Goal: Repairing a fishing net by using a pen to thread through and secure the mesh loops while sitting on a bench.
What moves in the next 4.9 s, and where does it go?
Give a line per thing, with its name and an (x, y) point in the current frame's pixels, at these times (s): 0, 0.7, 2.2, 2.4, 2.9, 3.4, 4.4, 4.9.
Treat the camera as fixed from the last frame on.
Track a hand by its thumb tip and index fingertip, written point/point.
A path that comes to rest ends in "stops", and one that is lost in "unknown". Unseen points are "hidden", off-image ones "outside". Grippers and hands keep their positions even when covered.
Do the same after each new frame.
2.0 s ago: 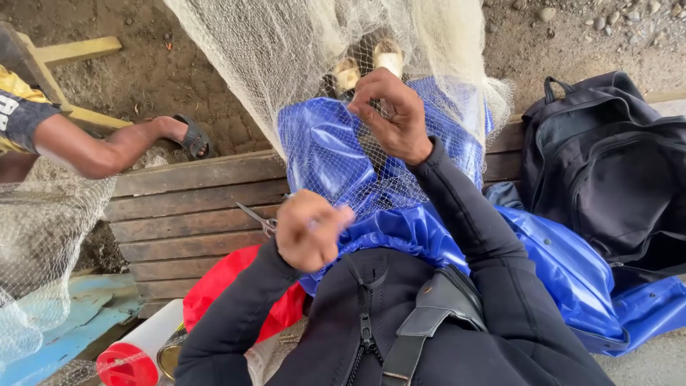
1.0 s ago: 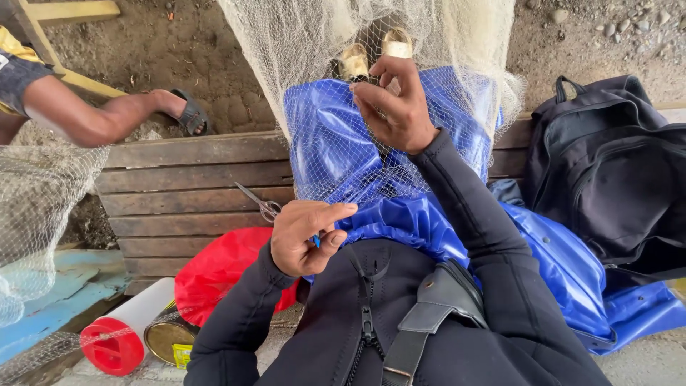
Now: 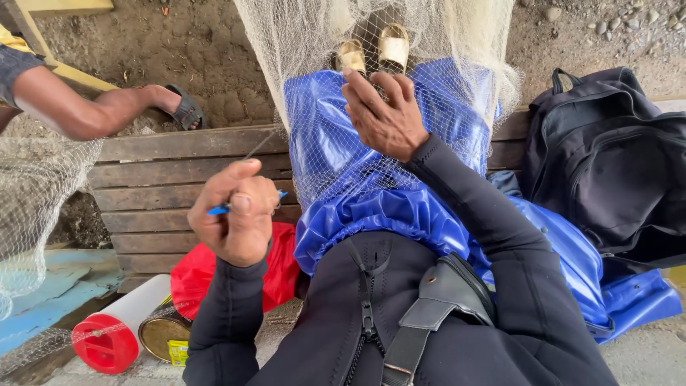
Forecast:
blue pen-like netting needle: (244, 204) (215, 187) (293, 74) (304, 74) (303, 77) (302, 72) (346, 248) (314, 88)
white fishing net: (381, 80) (384, 80) (376, 63) (382, 63) (380, 66) stops
left hand: (243, 200)/(249, 164) (214, 174)/(227, 139) (324, 67)/(326, 83) (329, 69)/(332, 86) (334, 71)/(336, 82) (335, 72)/(334, 80) (344, 251)/(357, 251) (328, 82)/(331, 76)
right hand: (351, 100)/(347, 87) (346, 112)/(351, 106) (381, 98)/(354, 111) (383, 98)/(357, 113) (386, 97)/(359, 114) (389, 94)/(360, 112) (400, 68)/(373, 99) (407, 73)/(371, 101)

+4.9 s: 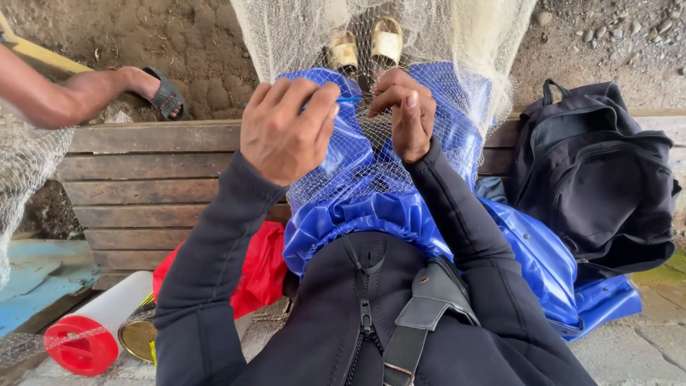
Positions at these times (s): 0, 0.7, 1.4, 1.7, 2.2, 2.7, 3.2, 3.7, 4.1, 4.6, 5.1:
blue pen-like netting needle: (316, 103) (328, 95) (360, 109) (361, 106) (315, 104) (263, 138) (238, 145) (192, 145) (165, 124) (201, 226) (270, 111)
left hand: (332, 98)/(334, 92) (348, 96)/(349, 98) (362, 116)/(374, 95) (388, 113)/(393, 107) (335, 124)/(320, 81) (312, 134)/(332, 121) (278, 128)/(297, 90) (218, 117)/(241, 70) (182, 95)/(207, 40) (256, 215)/(271, 192) (274, 117)/(274, 109)
right hand: (413, 94)/(372, 116) (412, 103)/(370, 124) (402, 105)/(363, 123) (397, 105)/(366, 117) (377, 98)/(365, 110) (345, 98)/(365, 107) (346, 92)/(365, 106) (351, 84)/(371, 103) (347, 86)/(366, 105) (332, 95)/(364, 108) (398, 90)/(371, 107)

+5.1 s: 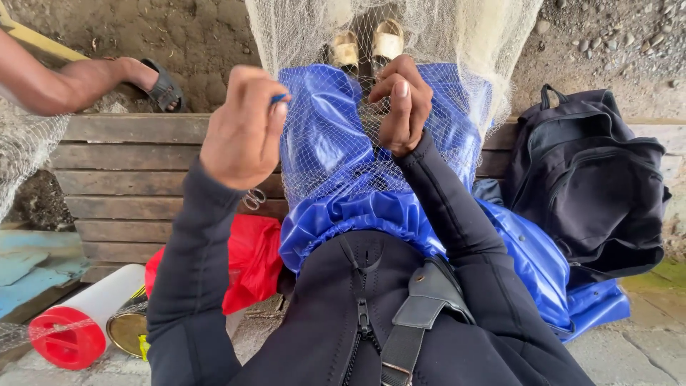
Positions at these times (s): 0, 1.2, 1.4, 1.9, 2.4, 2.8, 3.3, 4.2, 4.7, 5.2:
blue pen-like netting needle: (277, 100) (336, 74) (340, 81) (366, 109) (388, 126) (353, 118) (386, 86) (322, 80) (319, 74) (314, 79)
left hand: (281, 105)/(281, 97) (342, 68)/(352, 75) (358, 79)/(355, 84) (400, 131)/(398, 110) (422, 182)/(423, 180) (352, 125)/(366, 111) (399, 87)/(397, 78) (357, 94)/(359, 110) (335, 36)/(371, 44) (317, 12)/(291, 57)
right hand: (404, 84)/(377, 101) (413, 82)/(381, 107) (410, 82)/(380, 111) (395, 88)/(398, 118) (398, 78)/(394, 116) (402, 83)/(394, 116) (392, 100)/(391, 124) (388, 97)/(389, 119) (378, 112)/(391, 117) (364, 108)/(391, 120)

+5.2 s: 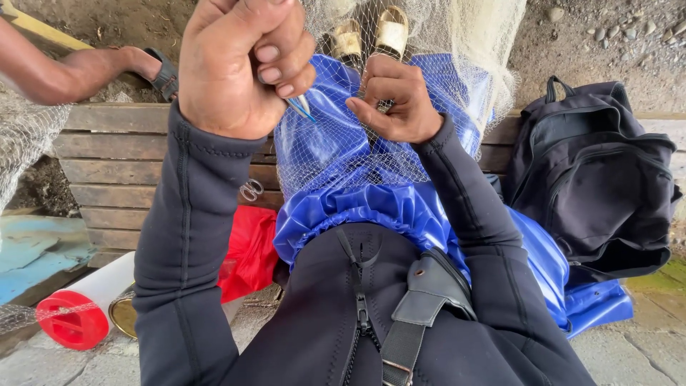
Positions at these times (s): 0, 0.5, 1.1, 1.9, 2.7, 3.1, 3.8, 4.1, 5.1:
blue pen-like netting needle: (281, 70) (253, 73) (226, 75) (194, 59) (289, 103) (321, 83) (321, 75) (323, 76) (354, 80)
left hand: outside/(257, 46) outside/(220, 43) (222, 12)/(185, 46) (221, 37)/(228, 56) (284, 102)/(296, 83) (330, 85)/(327, 67) (327, 79)/(331, 70) (331, 79)/(336, 69) (354, 90)/(359, 72)
right hand: (350, 100)/(378, 113) (352, 94)/(380, 110) (356, 90)/(380, 109) (349, 89)/(372, 102) (389, 72)/(361, 93) (389, 75)/(360, 100) (389, 71)/(357, 99) (392, 71)/(359, 100) (393, 67)/(362, 92)

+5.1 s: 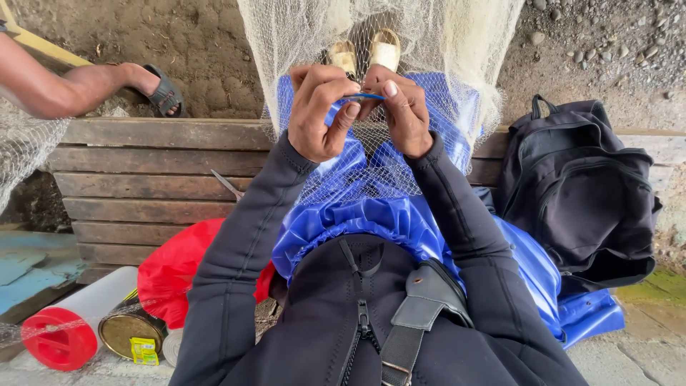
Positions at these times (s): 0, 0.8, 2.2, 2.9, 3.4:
blue pen-like netting needle: (352, 98) (385, 121) (346, 248) (335, 270) (293, 223)
left hand: (352, 106)/(356, 90) (407, 149)/(418, 157) (362, 237)/(394, 235) (348, 247)/(386, 262) (315, 198)/(343, 191)
right hand: (388, 85)/(359, 109) (387, 83)/(360, 104) (358, 90)/(359, 100) (354, 77)/(370, 100) (354, 98)/(350, 91)

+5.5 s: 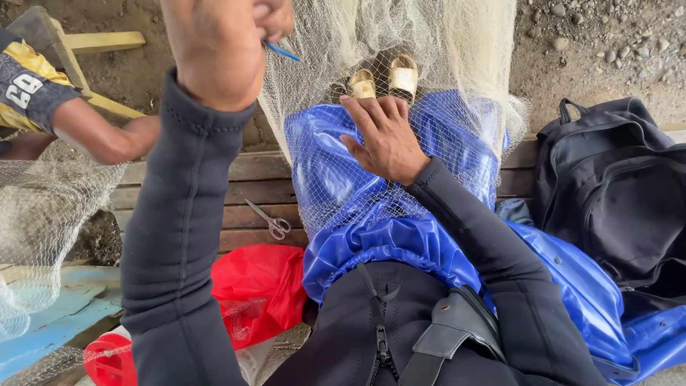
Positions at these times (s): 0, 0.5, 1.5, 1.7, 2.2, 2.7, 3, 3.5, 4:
blue pen-like netting needle: hidden hidden (316, 117) (320, 120) (333, 106) (344, 113) (344, 97) (343, 100) hidden
white fishing net: (384, 96) (380, 90) (399, 96) (405, 99) (403, 104) (385, 99) (381, 99) (381, 101) (376, 94)
right hand: (341, 135)/(346, 100) (383, 106)/(352, 116) (370, 144)/(355, 133) (373, 147)/(358, 135) (373, 157)/(368, 138) (363, 154)/(356, 128) (362, 147)/(361, 128) (365, 146)/(360, 125) (361, 126)/(359, 110)

